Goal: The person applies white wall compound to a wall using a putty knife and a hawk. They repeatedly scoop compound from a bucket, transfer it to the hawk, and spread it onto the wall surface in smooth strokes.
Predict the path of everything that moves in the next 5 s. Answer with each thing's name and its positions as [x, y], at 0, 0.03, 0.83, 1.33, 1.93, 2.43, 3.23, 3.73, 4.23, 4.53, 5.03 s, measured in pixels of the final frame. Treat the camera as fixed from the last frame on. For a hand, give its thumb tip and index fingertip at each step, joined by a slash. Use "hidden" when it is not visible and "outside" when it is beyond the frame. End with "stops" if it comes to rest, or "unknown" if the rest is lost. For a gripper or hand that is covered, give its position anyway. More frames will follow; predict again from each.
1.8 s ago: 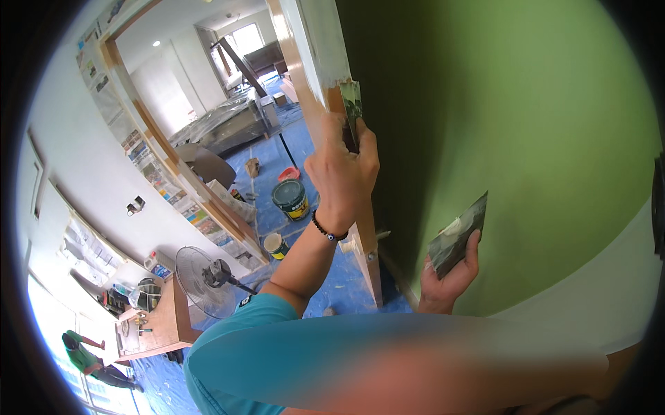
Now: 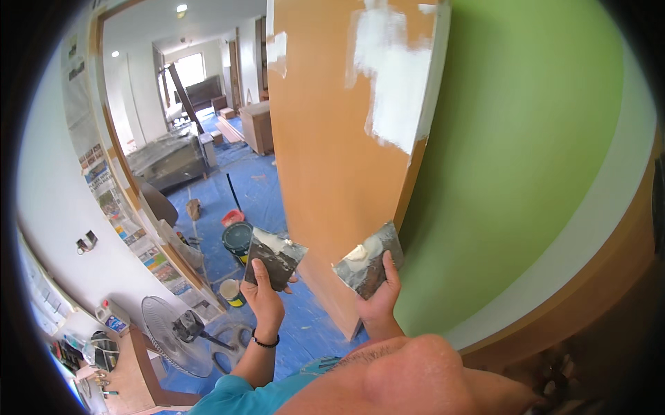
dark metal putty scraper: [274, 258] [271, 259] [249, 272] [238, 284] [240, 287] [227, 229] [233, 79] hidden hidden hidden hidden
wide grey metal putty scraper: [368, 261] [363, 262] [292, 263] [306, 261] [275, 259] [312, 232] [327, 195] [335, 205] stops
left hand: [260, 259]/[278, 261] [258, 260]/[275, 261] [240, 276]/[248, 269] [226, 280]/[235, 277] [231, 279]/[237, 283] [216, 231]/[221, 225] [227, 77]/[229, 75] [265, 20]/[270, 17] outside outside outside
right hand: [392, 254]/[379, 242] [387, 253]/[373, 240] [303, 252]/[305, 242] [321, 251]/[316, 241] [283, 253]/[283, 247] [321, 218]/[320, 222] [332, 190]/[334, 191] [340, 202]/[350, 201] [337, 195]/[346, 195] stops

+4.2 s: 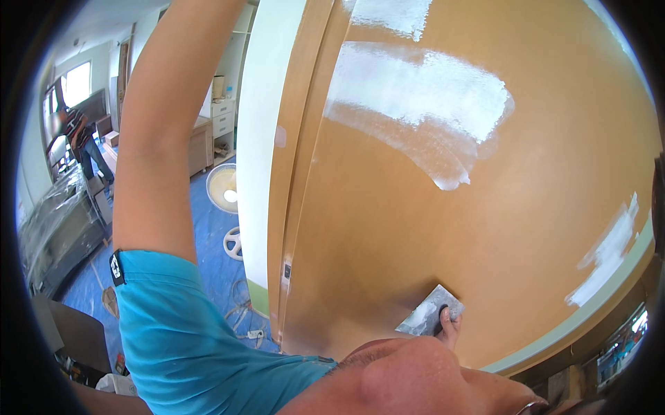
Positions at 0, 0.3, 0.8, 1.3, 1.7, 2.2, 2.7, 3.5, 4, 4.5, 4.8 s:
left hand: outside outside outside outside outside outside outside [351, 26]/[400, 9] [345, 61]/[390, 41] outside outside
right hand: [445, 309]/[445, 302] [446, 309]/[444, 303] [447, 310]/[444, 304] [446, 311]/[446, 304] [445, 314]/[446, 306] [445, 318]/[444, 308] [444, 320]/[445, 309] [443, 324]/[444, 311] stops

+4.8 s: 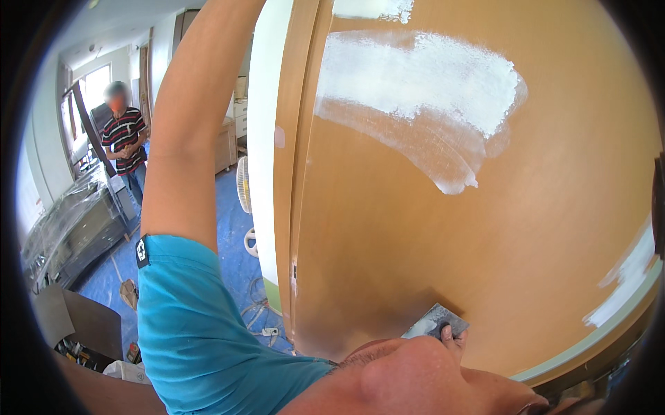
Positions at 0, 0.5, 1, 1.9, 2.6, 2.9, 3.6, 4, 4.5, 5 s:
dark metal putty scraper: hidden hidden hidden [317, 253] [228, 212] [258, 218] hidden hidden hidden hidden
wide grey metal putty scraper: [436, 326] [437, 327] [436, 330] [361, 260] [309, 194] [314, 201] [407, 246] [404, 248] [404, 231] [407, 214]
left hand: outside outside [322, 4]/outside [304, 275]/[303, 246] [220, 210]/[228, 203] [252, 209]/[255, 207] outside outside outside outside
right hand: [445, 329]/[446, 316] [443, 334]/[448, 317] [444, 335]/[446, 319] [384, 245]/[363, 241] [328, 184]/[321, 181] [313, 201]/[314, 198] [416, 242]/[419, 236] [414, 246]/[417, 238] [414, 226]/[419, 218] [415, 214]/[418, 206]

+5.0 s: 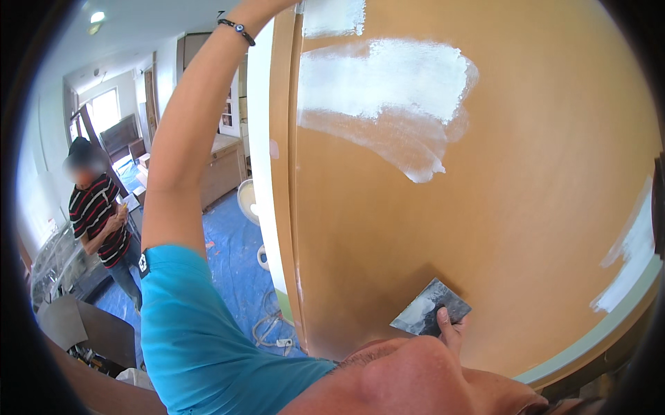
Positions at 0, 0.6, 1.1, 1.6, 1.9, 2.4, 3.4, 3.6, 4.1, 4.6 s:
dark metal putty scraper: hidden hidden hidden [345, 44] [354, 69] [348, 65] [334, 56] [310, 94] [332, 339] [234, 169]
wide grey metal putty scraper: [431, 309] [430, 315] [432, 319] [433, 321] [431, 323] [429, 321] [428, 326] [426, 329] [362, 304] [397, 318]
left hand: outside outside outside [326, 40]/[363, 18] [321, 83]/[366, 56] outside [320, 64]/[343, 38] [277, 108]/[319, 80] [321, 358]/[333, 353] [242, 189]/[234, 159]
right hand: [441, 311]/[444, 298] [440, 318]/[442, 309] [438, 322]/[440, 312] [439, 326]/[439, 315] [439, 325]/[438, 315] [434, 327]/[438, 311] [435, 331]/[440, 315] [436, 329]/[440, 313] [372, 305]/[355, 300] [419, 309]/[404, 298]

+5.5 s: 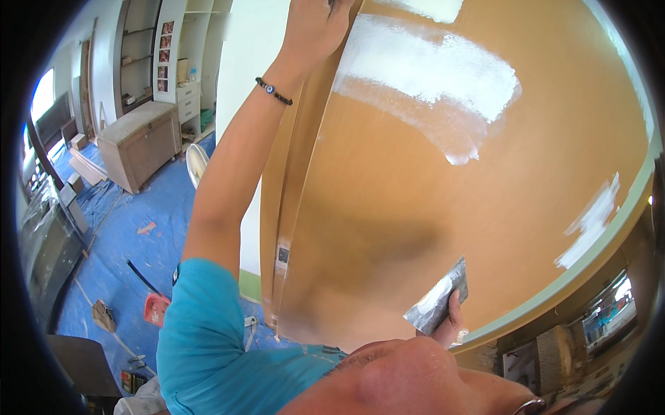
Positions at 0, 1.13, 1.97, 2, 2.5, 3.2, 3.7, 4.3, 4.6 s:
dark metal putty scraper: [339, 4] [318, 286] [370, 372] [367, 368] [372, 354] [357, 356] [372, 358] [372, 363] [371, 353]
wide grey metal putty scraper: [439, 299] [369, 298] [372, 314] [371, 313] [378, 331] [385, 316] [386, 319] [386, 306] [386, 304]
left hand: outside [303, 285]/[310, 266] [363, 369]/[353, 365] [361, 368]/[353, 364] [371, 365]/[366, 352] [362, 373]/[371, 351] [369, 365]/[357, 350] [366, 362]/[357, 354] [381, 363]/[387, 348]
right hand: [459, 291]/[449, 282] [381, 280]/[362, 279] [389, 300]/[372, 291] [387, 302]/[369, 295] [389, 313]/[369, 318] [393, 299]/[373, 300] [394, 309]/[381, 300] [395, 298]/[382, 288] [404, 289]/[384, 282]

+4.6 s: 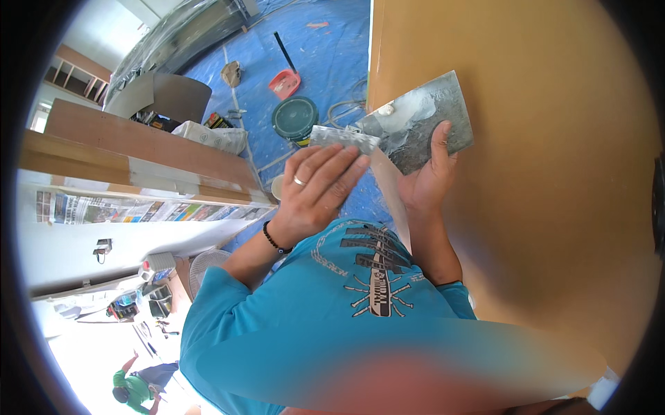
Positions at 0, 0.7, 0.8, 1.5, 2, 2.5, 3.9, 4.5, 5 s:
dark metal putty scraper: [341, 145] [346, 150] [348, 150] [349, 149] [353, 149] [356, 143] [224, 77] [282, 82] [274, 138]
wide grey metal putty scraper: [416, 122] [409, 134] [407, 135] [408, 132] [411, 132] [406, 135] [315, 160] [297, 127] [296, 117]
left hand: [345, 177]/[359, 156] [355, 185]/[372, 165] [355, 185]/[372, 165] [355, 186]/[373, 163] [358, 184]/[376, 166] [359, 179]/[380, 162] [216, 69]/[235, 35] [287, 88]/[323, 58] [277, 115]/[301, 97]
right hand: [449, 123]/[440, 103] [420, 141]/[413, 122] [417, 143]/[411, 124] [419, 142]/[407, 126] [424, 140]/[410, 126] [417, 141]/[398, 133] [310, 186]/[288, 186] [299, 145]/[276, 124] [292, 137]/[273, 110]

